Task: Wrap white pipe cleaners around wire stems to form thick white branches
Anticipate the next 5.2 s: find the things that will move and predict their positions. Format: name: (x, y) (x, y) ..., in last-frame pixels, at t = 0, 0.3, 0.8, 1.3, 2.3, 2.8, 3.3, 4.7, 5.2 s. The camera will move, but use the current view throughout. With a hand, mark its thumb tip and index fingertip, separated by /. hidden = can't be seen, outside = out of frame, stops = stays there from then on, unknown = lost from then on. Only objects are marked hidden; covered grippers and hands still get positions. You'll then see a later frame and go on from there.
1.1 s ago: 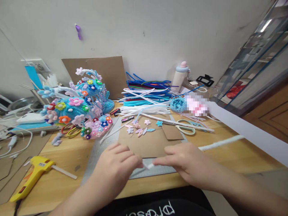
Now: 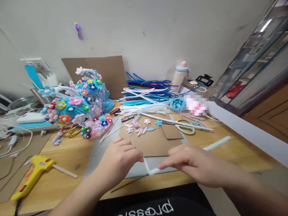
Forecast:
white wrapped wire stem: (189, 156) (199, 150) (199, 149) (191, 147) (173, 125) (165, 110) (157, 109) (160, 106) (159, 103)
left hand: (141, 155)/(142, 161) (146, 159)/(143, 164) (142, 157)/(141, 163) (142, 157)/(139, 167) (143, 147)/(141, 154) (145, 144)/(145, 150) (149, 144)/(147, 149) (147, 144)/(143, 149) (149, 147)/(147, 151)
right hand: (171, 160)/(157, 165) (172, 148)/(156, 145) (172, 148)/(157, 145) (171, 146)/(156, 143) (171, 150)/(162, 148) (149, 135)/(148, 140) (149, 136)/(146, 140) (148, 136)/(144, 135) (147, 139)/(148, 143)

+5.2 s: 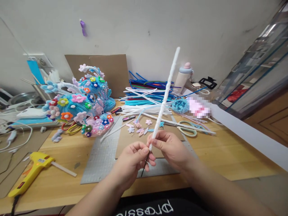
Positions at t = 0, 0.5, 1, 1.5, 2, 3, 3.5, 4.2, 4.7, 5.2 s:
white wrapped wire stem: (164, 103) (134, 103) (127, 100) (135, 94) (130, 98) (133, 93) (158, 108) (168, 109) (167, 110) (166, 111)
left hand: (152, 148)/(150, 152) (149, 147)/(149, 149) (146, 143)/(144, 146) (149, 136)/(148, 141) (145, 137)/(143, 142) (144, 136)/(142, 141) (150, 147)/(149, 154) (156, 151)/(151, 155) (153, 146)/(156, 146) (154, 144)/(154, 154)
right hand: (151, 140)/(151, 144) (150, 139)/(146, 141) (143, 143)/(145, 152) (147, 139)/(147, 146) (143, 143)/(144, 148) (144, 144)/(142, 150) (152, 130)/(147, 130) (167, 110)/(159, 115) (168, 104)/(166, 115) (169, 104)/(168, 120)

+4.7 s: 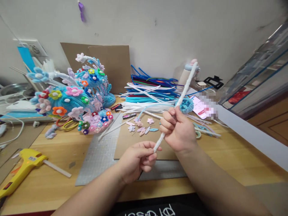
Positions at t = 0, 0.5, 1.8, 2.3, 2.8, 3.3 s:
white wrapped wire stem: (176, 109) (174, 110) (176, 111) (172, 113) (171, 116) (167, 93)
left hand: (158, 149)/(160, 149) (159, 147)/(158, 158) (157, 147)/(157, 156) (161, 155)/(166, 154) (165, 159)/(163, 169) (155, 142)/(152, 151)
right hand: (178, 102)/(174, 115) (179, 103)/(176, 121) (178, 109)/(171, 124) (176, 101)/(175, 117) (175, 103)/(175, 119) (152, 138)/(149, 134)

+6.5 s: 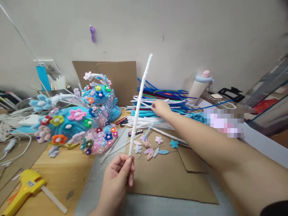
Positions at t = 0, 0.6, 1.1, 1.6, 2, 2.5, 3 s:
long bent white pipe cleaner: (151, 106) (164, 95) (182, 88) (207, 62) (187, 78) (168, 81) (145, 93)
right hand: (151, 106)/(151, 104) (164, 88)/(161, 85) (173, 79)/(170, 77) (212, 47)/(195, 48) (204, 72)/(209, 65) (191, 87)/(190, 82) (161, 117)/(159, 115)

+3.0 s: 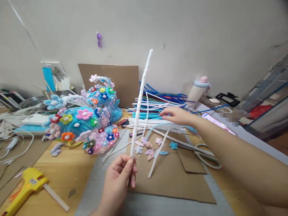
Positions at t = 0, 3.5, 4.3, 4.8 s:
white wrapped wire stem: (139, 104) (159, 115) (189, 143) (189, 143)
white pipe cleaner: (159, 151) (184, 198) (191, 165) (189, 159)
left hand: (135, 158)/(133, 166) (144, 163)/(143, 168) (147, 172)/(150, 172) (149, 174)/(152, 171)

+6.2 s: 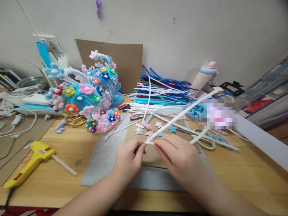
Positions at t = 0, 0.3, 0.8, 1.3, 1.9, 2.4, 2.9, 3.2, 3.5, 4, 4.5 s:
white wrapped wire stem: (180, 116) (192, 100) (227, 206) (252, 215) (212, 129) (199, 111) (210, 88) (238, 82) outside outside (231, 111)
white pipe cleaner: (187, 143) (174, 147) (167, 140) (174, 122) (198, 70) outside outside outside (202, 129) (147, 158) (152, 94)
left hand: (145, 145)/(146, 151) (148, 144)/(147, 151) (161, 184)/(158, 187) (165, 180)/(160, 187) (159, 145)/(159, 147) (156, 146)/(160, 141) (166, 145)/(162, 152) (177, 158)/(170, 161) (209, 201)/(201, 205) (217, 204)/(201, 212) (168, 153)/(169, 160)
right hand: (158, 146)/(154, 147) (159, 147)/(157, 150) (158, 160)/(165, 154) (158, 165)/(157, 157) (196, 152)/(195, 161) (204, 145)/(187, 149) (207, 156)/(198, 155) (210, 147)/(200, 143) (194, 136)/(182, 135) (163, 162)/(145, 182) (161, 151)/(164, 159)

